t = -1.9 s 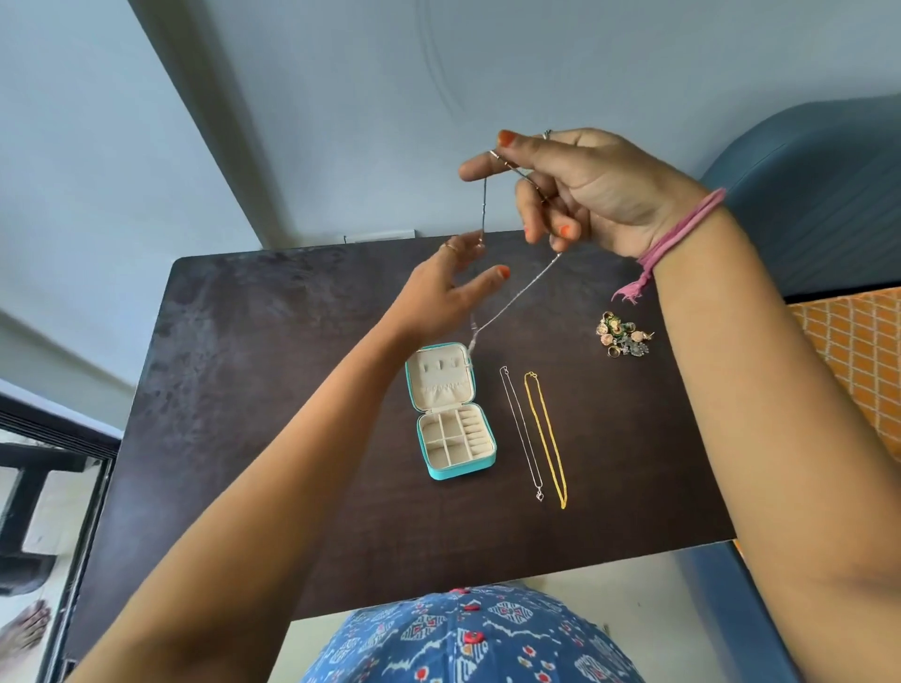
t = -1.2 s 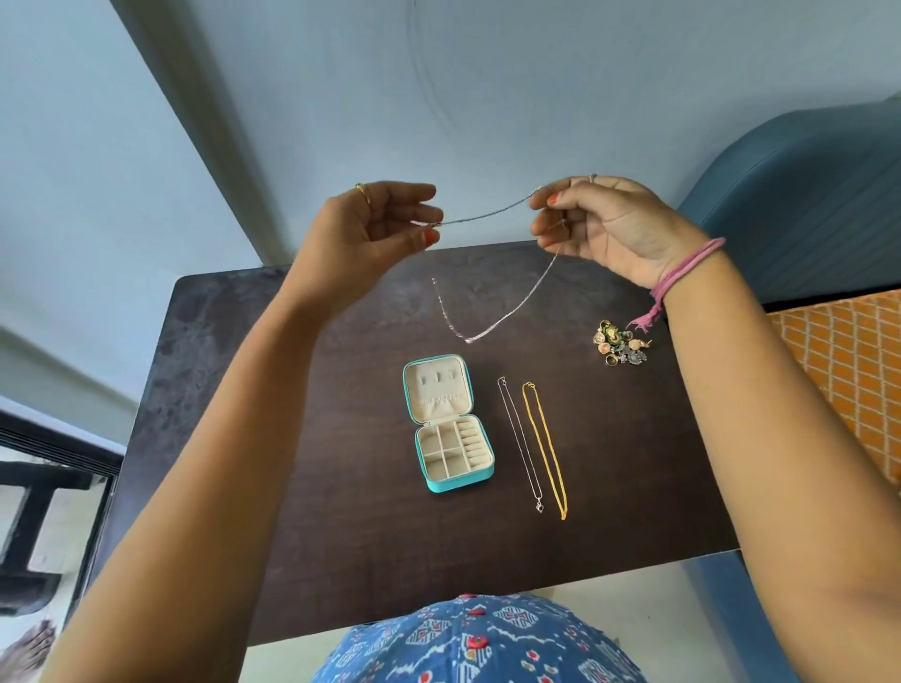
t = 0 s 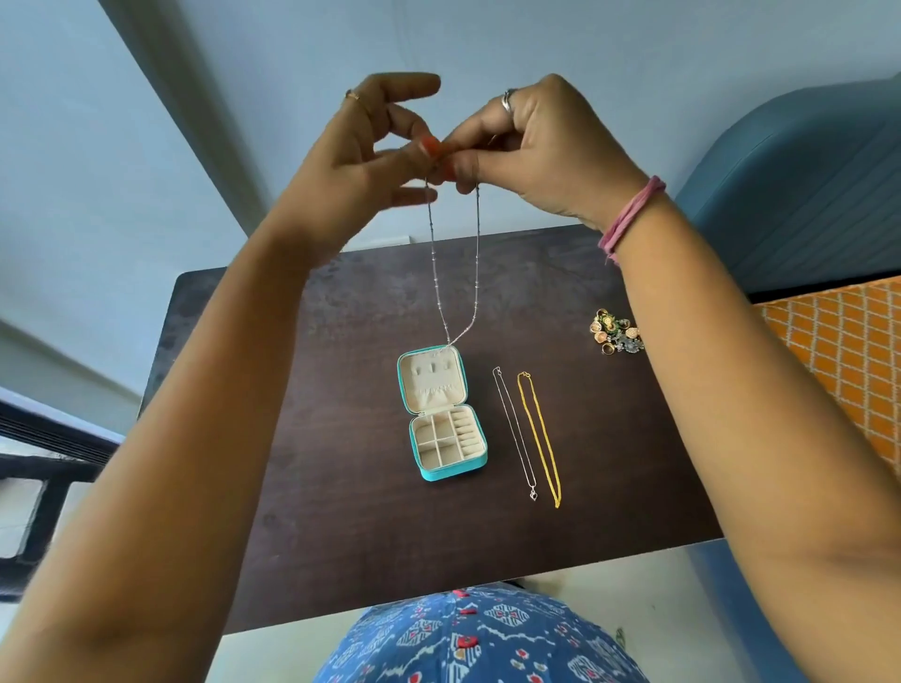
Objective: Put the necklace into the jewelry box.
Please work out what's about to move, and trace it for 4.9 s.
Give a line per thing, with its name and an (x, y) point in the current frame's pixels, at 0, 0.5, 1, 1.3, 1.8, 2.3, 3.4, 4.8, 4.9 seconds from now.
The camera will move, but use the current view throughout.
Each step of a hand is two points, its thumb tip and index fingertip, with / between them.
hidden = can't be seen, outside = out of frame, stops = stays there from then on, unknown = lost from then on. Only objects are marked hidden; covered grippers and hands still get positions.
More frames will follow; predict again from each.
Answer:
long silver necklace with oval pendant: (456, 268) (538, 163) (591, 174) (603, 229) (595, 325) (582, 395) (579, 397) (547, 411) (547, 411)
left hand: (435, 154)/(433, 93) (481, 252)/(492, 248) (502, 313)/(511, 310) (540, 376)/(547, 382) (605, 455)/(603, 453) (608, 504)/(613, 519) (606, 508)/(609, 538) (409, 436)/(412, 430) (407, 434)/(413, 427)
right hand: (438, 164)/(435, 155) (556, 5)/(550, 6) (596, 20)/(593, 21) (590, 110)/(582, 111) (556, 236)/(551, 237) (547, 329)/(542, 331) (544, 332)/(540, 329) (472, 442)/(469, 414) (472, 449)/(467, 418)

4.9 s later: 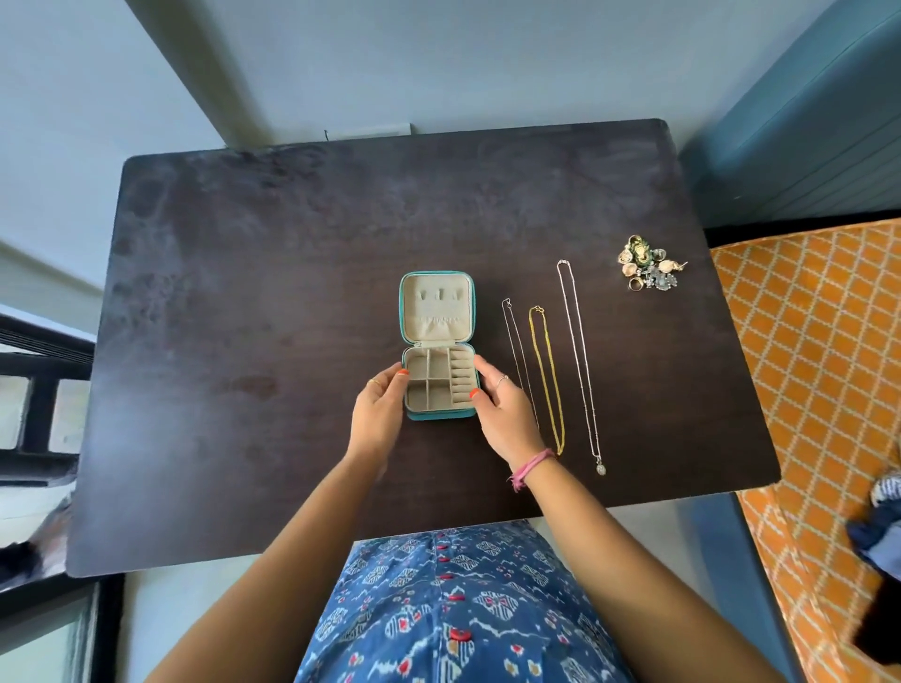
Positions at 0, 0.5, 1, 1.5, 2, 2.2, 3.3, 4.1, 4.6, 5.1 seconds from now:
short silver necklace with heart pendant: (520, 359) (520, 359) (523, 372) (520, 362) (502, 314) (465, 227) outside outside outside (258, 13)
left hand: (404, 373)/(410, 363) (378, 365)/(383, 362) (339, 354)/(353, 350) (342, 330)/(358, 328) (357, 247)/(380, 244) (397, 140)/(431, 151) outside outside outside outside
right hand: (475, 392)/(472, 357) (519, 312)/(511, 302) (510, 287)/(516, 294) (511, 295)/(516, 301) (512, 271)/(510, 272) (489, 198)/(489, 194) (334, 10)/(299, 2) outside (244, 2)/outside outside

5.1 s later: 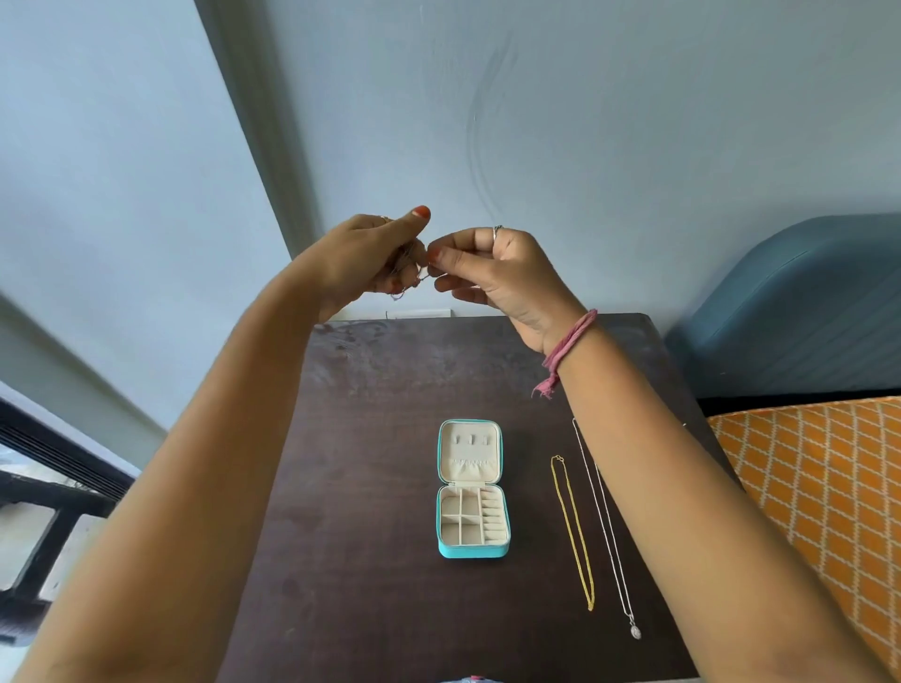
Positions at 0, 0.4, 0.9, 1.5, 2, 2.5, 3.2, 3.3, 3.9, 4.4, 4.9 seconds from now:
short silver necklace with heart pendant: (412, 277) (414, 273) (407, 298) (430, 286) (422, 302) (402, 330) (412, 321) (413, 324) (403, 331) (401, 348) (423, 332)
left hand: (425, 209)/(428, 264) (414, 188)/(449, 270) (440, 202)/(448, 309) (411, 243)/(428, 302) (423, 276)/(437, 298) (445, 280)/(432, 306) (423, 244)/(433, 323) (424, 249)/(429, 318) (418, 256)/(422, 330) (431, 284)/(423, 346) (398, 299)/(426, 323)
right hand: (430, 252)/(429, 254) (451, 277)/(424, 241) (428, 294)/(424, 289) (430, 263)/(426, 272) (436, 281)/(428, 292) (438, 324)/(427, 290) (420, 317)/(424, 309) (420, 319)/(425, 309) (405, 350)/(413, 310) (409, 349)/(412, 324) (420, 316)/(411, 316)

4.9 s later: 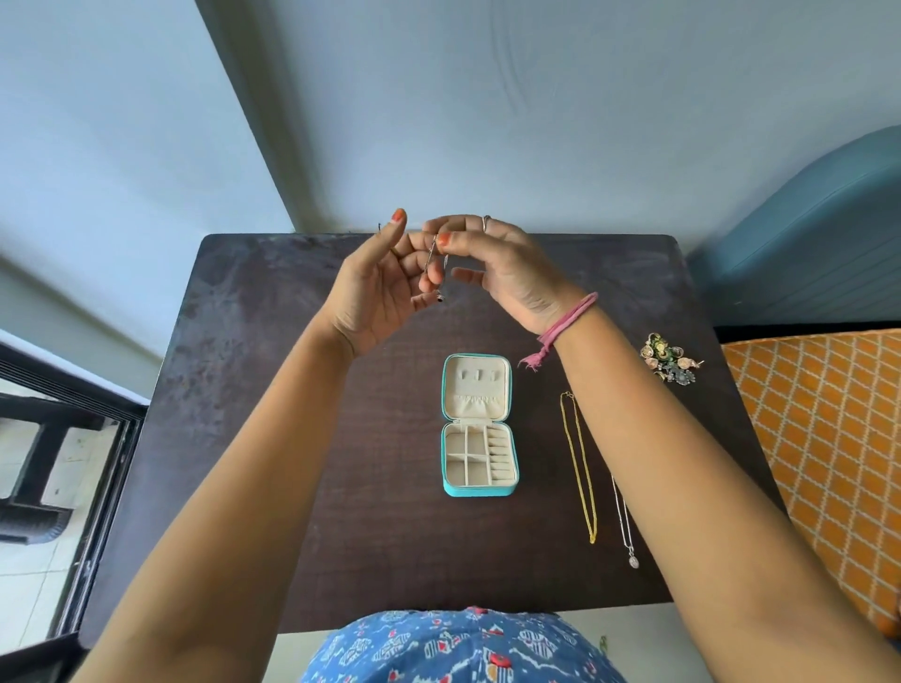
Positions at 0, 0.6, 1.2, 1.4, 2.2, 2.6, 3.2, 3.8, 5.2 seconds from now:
short silver necklace with heart pendant: (435, 258) (454, 313) (454, 401) (456, 397) (462, 395) stops
gold chain necklace: (580, 465) (580, 465) (580, 465) (580, 465) (580, 465) (580, 465) (580, 465) (580, 467) (620, 285)
left hand: (407, 216)/(443, 250) (428, 333)/(433, 326) (450, 411)/(458, 390) (451, 412)/(459, 389) (452, 412)/(459, 389) (441, 418)/(440, 391) (451, 436)/(443, 405) (443, 411)/(435, 395) (581, 138)/(606, 206)
right hand: (436, 241)/(423, 239) (459, 299)/(460, 302) (463, 394)/(462, 392) (467, 385)/(471, 384) (456, 371)/(482, 356) (507, 372)/(510, 362) (597, 402)/(586, 395) (574, 387)/(569, 387) (615, 114)/(618, 120)

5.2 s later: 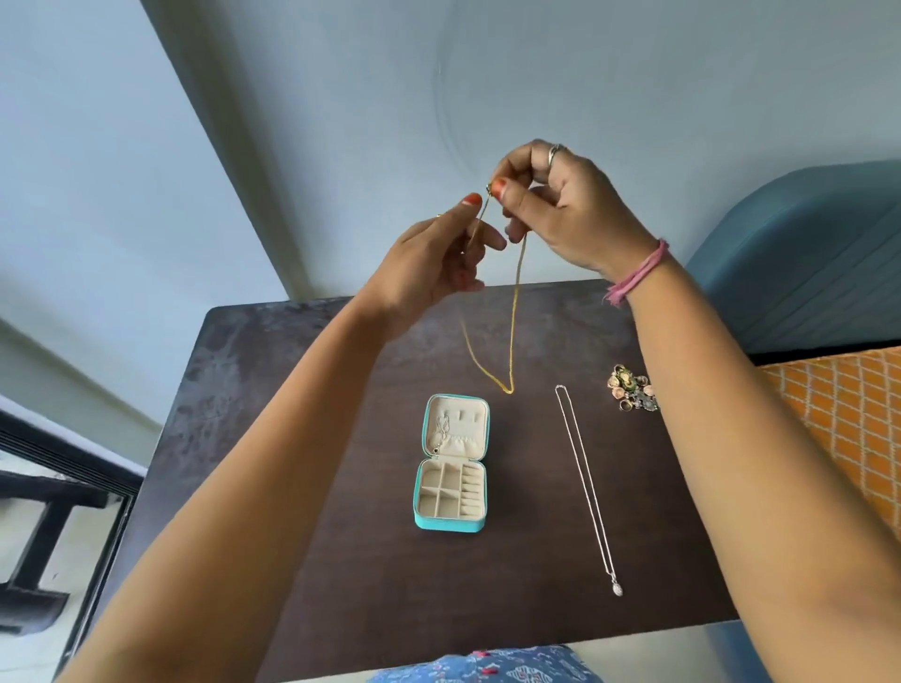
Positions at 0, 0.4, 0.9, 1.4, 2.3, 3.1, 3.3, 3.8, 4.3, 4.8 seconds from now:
gold chain necklace: (500, 303) (409, 233) (415, 252) (408, 227) (417, 285) (406, 238) (411, 249) (413, 240) (416, 276) (428, 325)
left hand: (477, 204)/(502, 250) (374, 136)/(404, 138) (405, 191)/(438, 200) (381, 158)/(428, 173) (424, 219)/(433, 274) (367, 192)/(450, 228) (393, 205)/(455, 249) (409, 246)/(425, 266) (439, 297)/(440, 291) (422, 393)/(415, 376)
right hand: (497, 185)/(497, 189) (444, 221)/(431, 228) (414, 204)/(409, 212) (446, 232)/(439, 240) (427, 255)/(428, 264) (433, 254)/(423, 255) (429, 262)/(428, 262) (441, 241)/(444, 238) (444, 257)/(443, 254) (462, 315)/(456, 311)

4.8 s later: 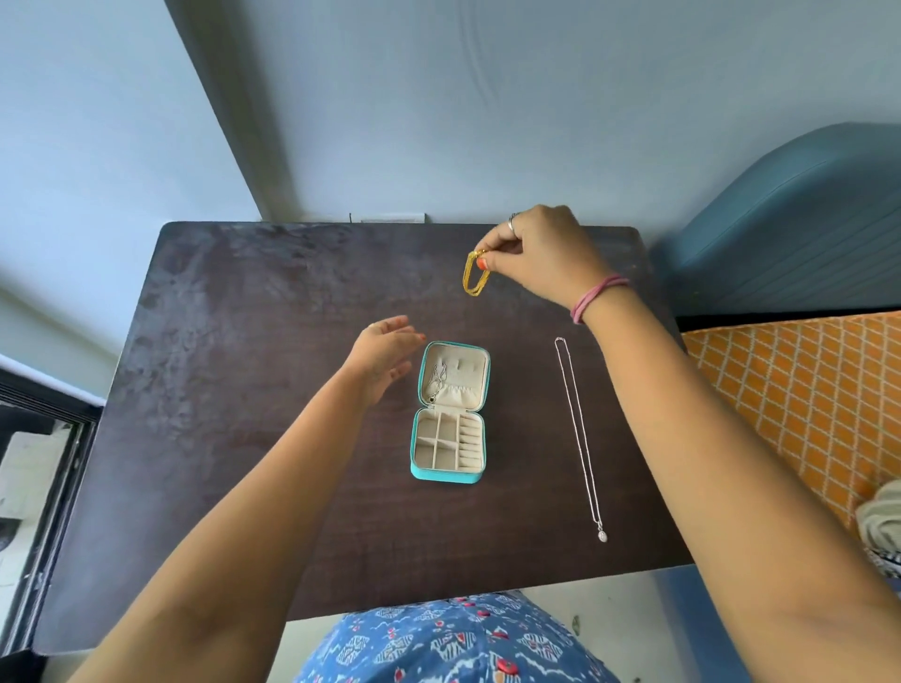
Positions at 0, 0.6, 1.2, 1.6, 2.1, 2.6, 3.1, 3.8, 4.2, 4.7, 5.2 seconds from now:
gold chain necklace: (476, 273) (450, 368) (450, 381) (450, 383) (451, 383) (450, 386) (449, 383) (450, 389) stops
left hand: (423, 340)/(413, 320) (429, 399)/(429, 374) (424, 404)/(428, 377) (423, 406)/(428, 379) (424, 408)/(428, 380) (447, 375)/(439, 360) (443, 370)/(437, 362) stops
right hand: (484, 258)/(477, 253) (454, 356)/(451, 356) (468, 373)/(473, 379) (461, 364)/(462, 354) (453, 370)/(451, 345) (446, 368)/(447, 340) (458, 365)/(455, 342) (457, 371)/(460, 345) stops

